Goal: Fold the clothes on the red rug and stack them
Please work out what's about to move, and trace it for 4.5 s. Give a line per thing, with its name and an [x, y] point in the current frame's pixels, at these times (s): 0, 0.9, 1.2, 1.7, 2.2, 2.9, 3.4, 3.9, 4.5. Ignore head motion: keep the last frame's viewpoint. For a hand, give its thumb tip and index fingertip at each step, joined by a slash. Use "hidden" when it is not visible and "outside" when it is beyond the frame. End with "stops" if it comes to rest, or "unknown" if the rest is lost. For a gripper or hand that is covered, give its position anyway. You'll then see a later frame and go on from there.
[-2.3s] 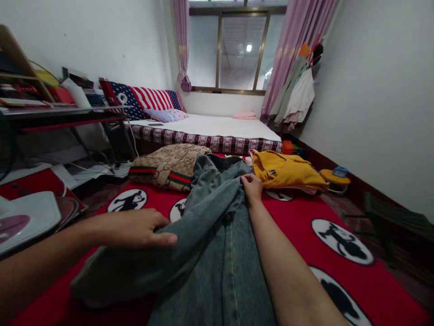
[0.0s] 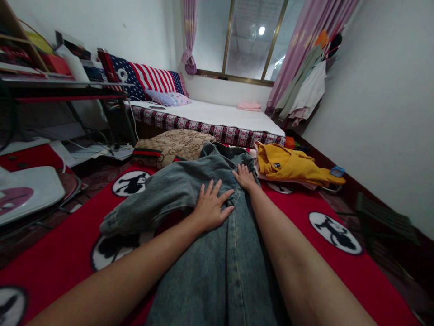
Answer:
blue denim jacket: [214, 226] [207, 235] [208, 237] [227, 250] [222, 247] [228, 242] [227, 224] [227, 222] [227, 248]
left hand: [234, 209]/[234, 191] [172, 220]/[173, 213] [145, 174]/[159, 167] outside/[222, 299] outside [248, 225]/[249, 201] [251, 231]/[249, 204] [248, 227]/[238, 196] [246, 226]/[237, 198]
right hand: [232, 170]/[236, 165] [230, 199]/[224, 191] [232, 197]/[228, 191] [270, 189]/[249, 191] [240, 235]/[237, 210] [260, 249]/[253, 236] [244, 162]/[246, 158] [245, 163]/[245, 163] [236, 189]/[236, 177]

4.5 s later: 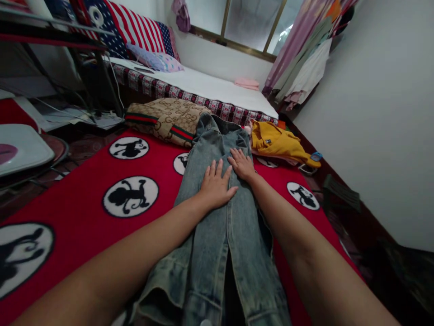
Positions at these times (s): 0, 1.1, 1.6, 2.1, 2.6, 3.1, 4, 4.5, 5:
blue denim jacket: [218, 206] [219, 211] [236, 232] [231, 147] [223, 162] [219, 191] [217, 194] [217, 196] [214, 197]
left hand: [237, 188]/[231, 167] [158, 244]/[197, 229] [193, 207]/[191, 211] [218, 113]/[208, 93] [214, 157]/[207, 144] [192, 180]/[196, 170] [222, 158]/[227, 149] [208, 144]/[215, 136] [215, 157]/[213, 149]
right hand: [229, 160]/[229, 151] [264, 237]/[251, 221] unknown

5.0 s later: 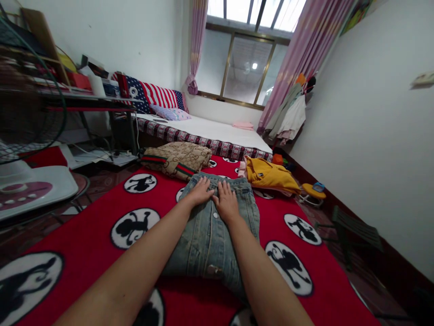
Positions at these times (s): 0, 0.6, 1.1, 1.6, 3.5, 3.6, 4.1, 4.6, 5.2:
blue denim jacket: [213, 230] [208, 232] [211, 233] [214, 232] [267, 167] [269, 167] [276, 167] [270, 169] [273, 171]
left hand: [213, 190]/[212, 183] [197, 186]/[187, 196] [211, 196]/[199, 180] [202, 185]/[196, 186] [190, 178]/[195, 189] [192, 180]/[195, 189] [195, 186]/[196, 192] [197, 187]/[197, 192] [196, 190]/[198, 191]
right hand: [214, 196]/[218, 182] [218, 192]/[218, 186] [222, 192]/[219, 189] [219, 196]/[216, 183] [282, 173]/[295, 166] [282, 176]/[294, 169] [250, 166]/[254, 155] [253, 182]/[250, 175] [240, 204]/[243, 196]

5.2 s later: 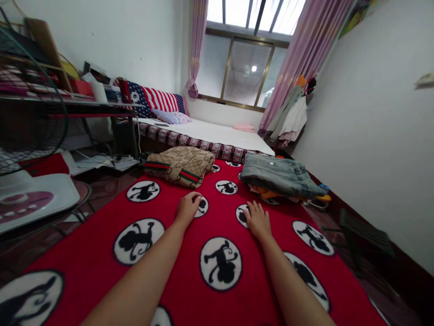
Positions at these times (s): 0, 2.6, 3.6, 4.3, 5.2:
beige patterned shirt with red-green stripe: [179, 166] [184, 223] [221, 256] [216, 263] [216, 256]
left hand: [200, 197]/[202, 197] outside outside [218, 231]/[220, 222] [170, 202]/[182, 195]
right hand: [245, 210]/[248, 202] [219, 202]/[218, 204] [263, 282]/[260, 255] [264, 289]/[264, 259] [271, 306]/[266, 279]

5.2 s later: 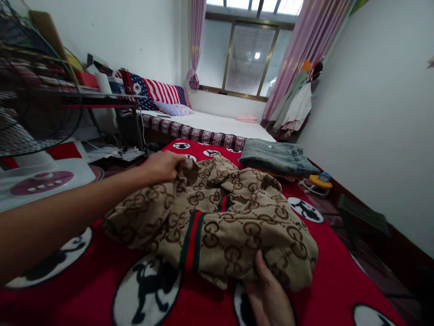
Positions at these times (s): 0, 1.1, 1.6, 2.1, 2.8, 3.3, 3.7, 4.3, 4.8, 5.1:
beige patterned shirt with red-green stripe: [216, 219] [215, 219] [196, 204] [200, 209] [197, 200] [183, 203] [171, 202] [232, 179] [224, 200] [226, 218]
left hand: [175, 172]/[185, 168] [217, 191]/[223, 184] [179, 167]/[192, 158] [176, 194]/[177, 177] [183, 178]/[166, 157] [219, 182]/[205, 163] [193, 167]/[198, 159] [213, 158]/[229, 143] [200, 190]/[210, 189] [188, 199]/[200, 201]
right hand: [259, 246]/[258, 236] [239, 228]/[238, 219] unknown

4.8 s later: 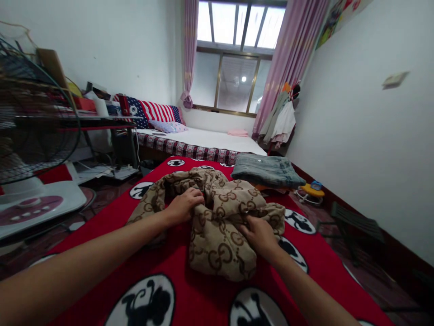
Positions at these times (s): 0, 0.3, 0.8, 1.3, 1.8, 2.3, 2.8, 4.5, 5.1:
beige patterned shirt with red-green stripe: [217, 217] [218, 237] [211, 242] [210, 239] [207, 208] [200, 209] [192, 236] [203, 231] [202, 228]
left hand: [193, 209]/[203, 207] [181, 219]/[192, 220] [187, 211]/[186, 186] [167, 189]/[176, 178] [196, 221]/[204, 205] [152, 236]/[172, 240] [174, 274]/[173, 272] [216, 207]/[214, 197] [200, 192]/[202, 185]
right hand: [241, 220]/[244, 226] [263, 227]/[272, 244] [232, 222]/[239, 189] [243, 198]/[237, 191] [252, 217]/[252, 208] [265, 258]/[241, 243] outside/[236, 303] [239, 168]/[242, 158] [224, 194]/[230, 191]

